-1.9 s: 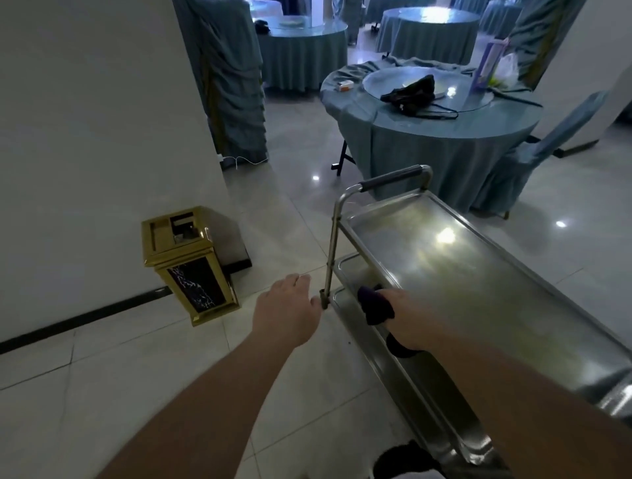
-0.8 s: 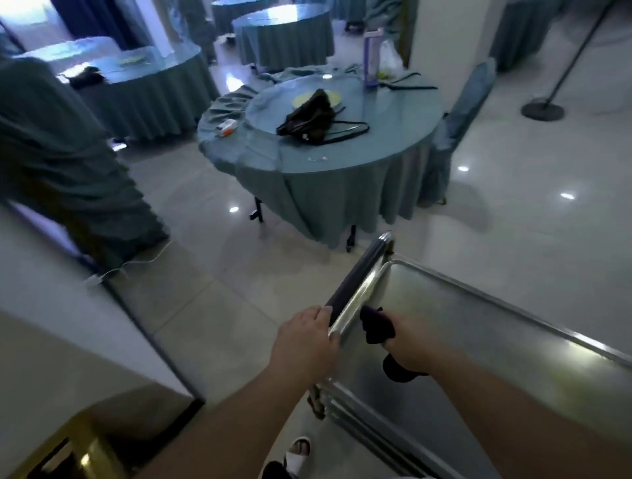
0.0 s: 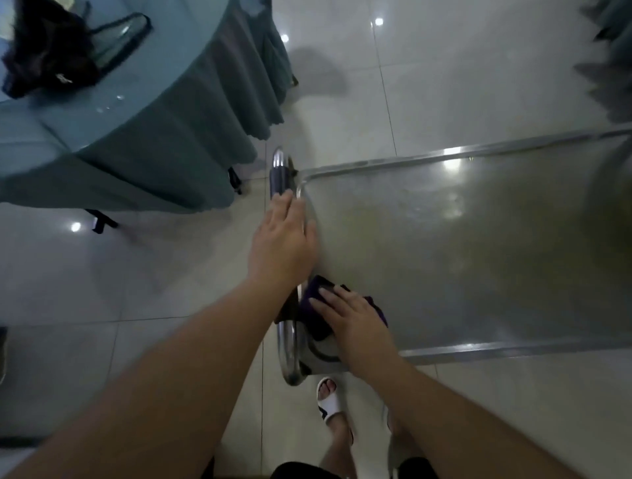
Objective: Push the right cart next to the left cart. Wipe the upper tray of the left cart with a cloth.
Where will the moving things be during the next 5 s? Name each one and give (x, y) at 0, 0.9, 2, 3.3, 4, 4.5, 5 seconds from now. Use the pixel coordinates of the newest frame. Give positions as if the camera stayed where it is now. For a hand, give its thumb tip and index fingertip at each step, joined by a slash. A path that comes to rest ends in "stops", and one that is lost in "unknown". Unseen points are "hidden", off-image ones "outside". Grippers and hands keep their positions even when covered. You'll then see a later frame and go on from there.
purple and black cloth: (334, 306) (318, 180) (345, 175) (386, 175) (430, 289) (423, 178) (480, 327)
left hand: (309, 220)/(298, 197) (305, 218)/(286, 192) (314, 230)/(295, 196) (321, 223)/(299, 193) stops
right hand: (329, 336)/(313, 301) (293, 192)/(294, 177) (334, 186)/(333, 167) (376, 182)/(374, 167) (441, 315)/(422, 297) (410, 192)/(406, 175) (491, 353)/(467, 333)

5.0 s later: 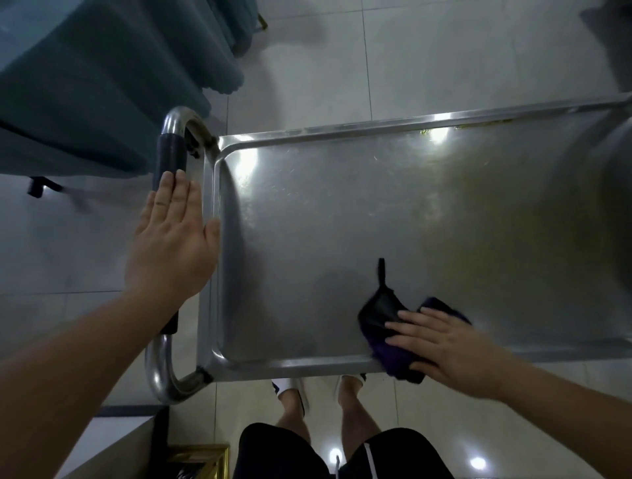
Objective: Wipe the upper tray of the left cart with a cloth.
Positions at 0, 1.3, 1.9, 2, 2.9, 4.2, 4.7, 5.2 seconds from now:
purple and black cloth: (403, 334) (423, 266) (429, 180) (441, 222) (370, 311) (374, 230) (304, 229) (313, 196)
right hand: (409, 364)/(389, 339) (431, 292)/(413, 268) (417, 192)/(419, 173) (428, 240)/(430, 218) (359, 331)/(365, 303) (347, 232)/(376, 214) (287, 246)/(288, 214) (287, 194)/(310, 173)

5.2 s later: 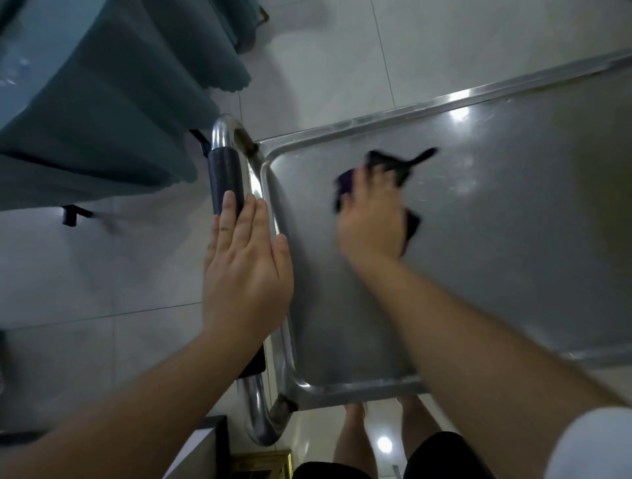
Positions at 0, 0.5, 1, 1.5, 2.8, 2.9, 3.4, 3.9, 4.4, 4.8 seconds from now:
purple and black cloth: (377, 194) (432, 153) (290, 182) (490, 109) (357, 344) (382, 339) (494, 309) outside outside outside
left hand: (275, 232)/(254, 196) (275, 234)/(257, 197) (273, 233)/(255, 197) (272, 234)/(258, 198) (281, 237)/(266, 191) (291, 243)/(279, 196) (320, 264)/(326, 223) (485, 268)/(456, 231) (485, 259)/(456, 231) (466, 247)/(429, 222)
right hand: (349, 196)/(369, 168) (411, 162)/(412, 131) (264, 189)/(265, 160) (472, 90)/(494, 70) (338, 363)/(332, 324) (362, 354)/(359, 315) (470, 316)/(474, 277) (611, 285)/(608, 247) outside outside

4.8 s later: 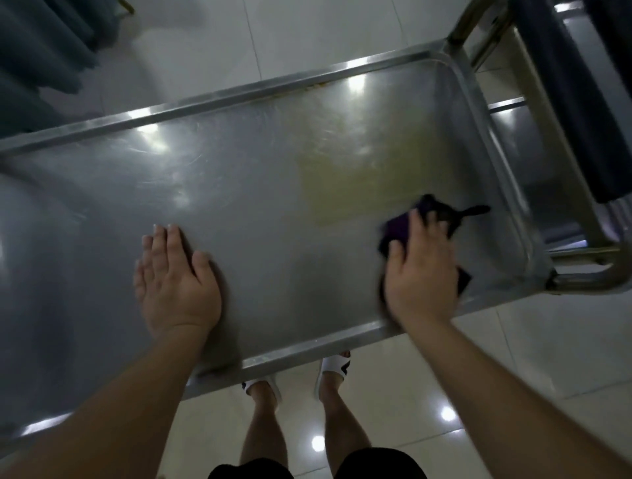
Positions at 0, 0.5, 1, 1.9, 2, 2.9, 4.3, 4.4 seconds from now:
purple and black cloth: (422, 244) (311, 200) (396, 169) (331, 115) (252, 131) (347, 84) (512, 251) (512, 269)
right hand: (397, 241)/(417, 214) (298, 222)/(290, 189) (371, 164)/(400, 144) (304, 110)/(328, 83) (222, 144)/(225, 109) (319, 89)/(333, 59) (495, 252)/(519, 228) (494, 275)/(517, 251)

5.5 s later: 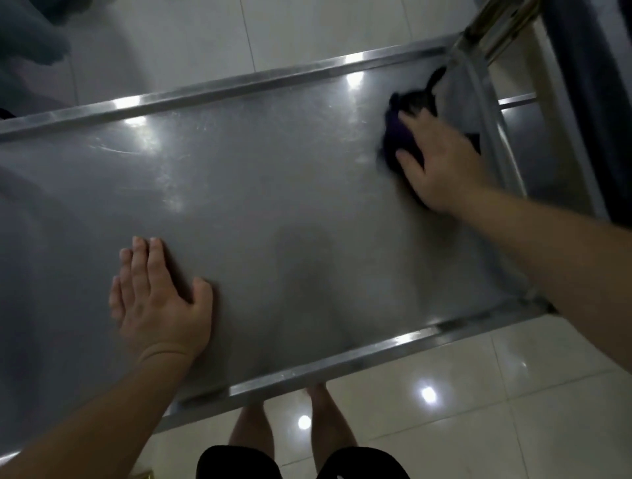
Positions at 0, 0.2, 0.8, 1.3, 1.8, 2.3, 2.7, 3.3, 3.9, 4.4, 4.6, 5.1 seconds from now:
purple and black cloth: (422, 138) (435, 274) (383, 71) (336, 333) (284, 76) (271, 354) (242, 159) (226, 362) (171, 135) (160, 279) (181, 125) (189, 335)
left hand: (195, 278)/(148, 241) (194, 279)/(147, 242) (192, 280)/(146, 242) (194, 279)/(148, 242) (194, 279)/(147, 243) (188, 281)/(147, 242) (167, 286)/(143, 238) (56, 273)/(43, 242) (61, 273)/(42, 239) (61, 272)/(44, 239) (61, 271)/(44, 240) (66, 266)/(47, 236)
right hand: (401, 153)/(407, 116) (428, 305)/(409, 267) (359, 73)/(366, 36) (353, 371)/(315, 359) (259, 83)/(260, 41) (278, 402)/(246, 381) (222, 179)/(214, 141) (237, 407)/(199, 394) (145, 153)/(153, 114) (166, 310)/(142, 289) (158, 146)/(161, 108) (166, 370)/(164, 327)

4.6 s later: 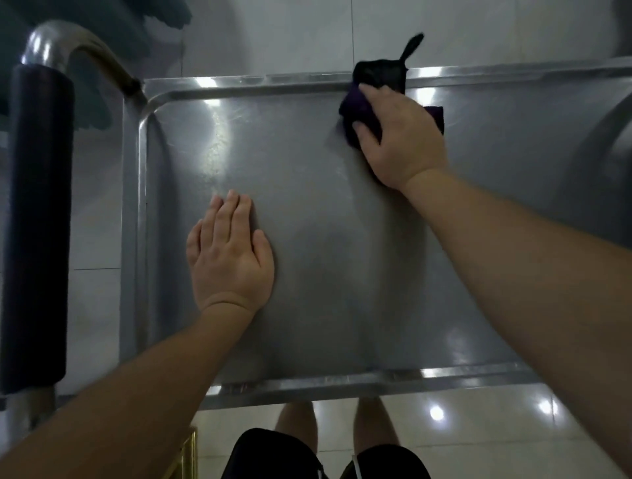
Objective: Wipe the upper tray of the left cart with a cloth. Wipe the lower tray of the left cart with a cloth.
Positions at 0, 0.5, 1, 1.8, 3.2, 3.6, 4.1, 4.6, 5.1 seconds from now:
purple and black cloth: (385, 109) (368, 316) (352, 396) outside (250, 379) (216, 327) (319, 293) (220, 301) (245, 251)
left hand: (256, 232)/(239, 199) (261, 227)/(242, 196) (284, 336)/(275, 313) outside (197, 378)/(170, 362) (193, 344)/(193, 349) (195, 341)/(192, 348) (194, 340)/(195, 353) (193, 342)/(192, 354)
right hand: (358, 126)/(365, 89) (343, 345)/(340, 303) (326, 402)/(327, 362) outside (235, 372)/(242, 353) (201, 327)/(199, 316) (302, 293)/(308, 274) (205, 311)/(198, 290) (222, 255)/(231, 242)

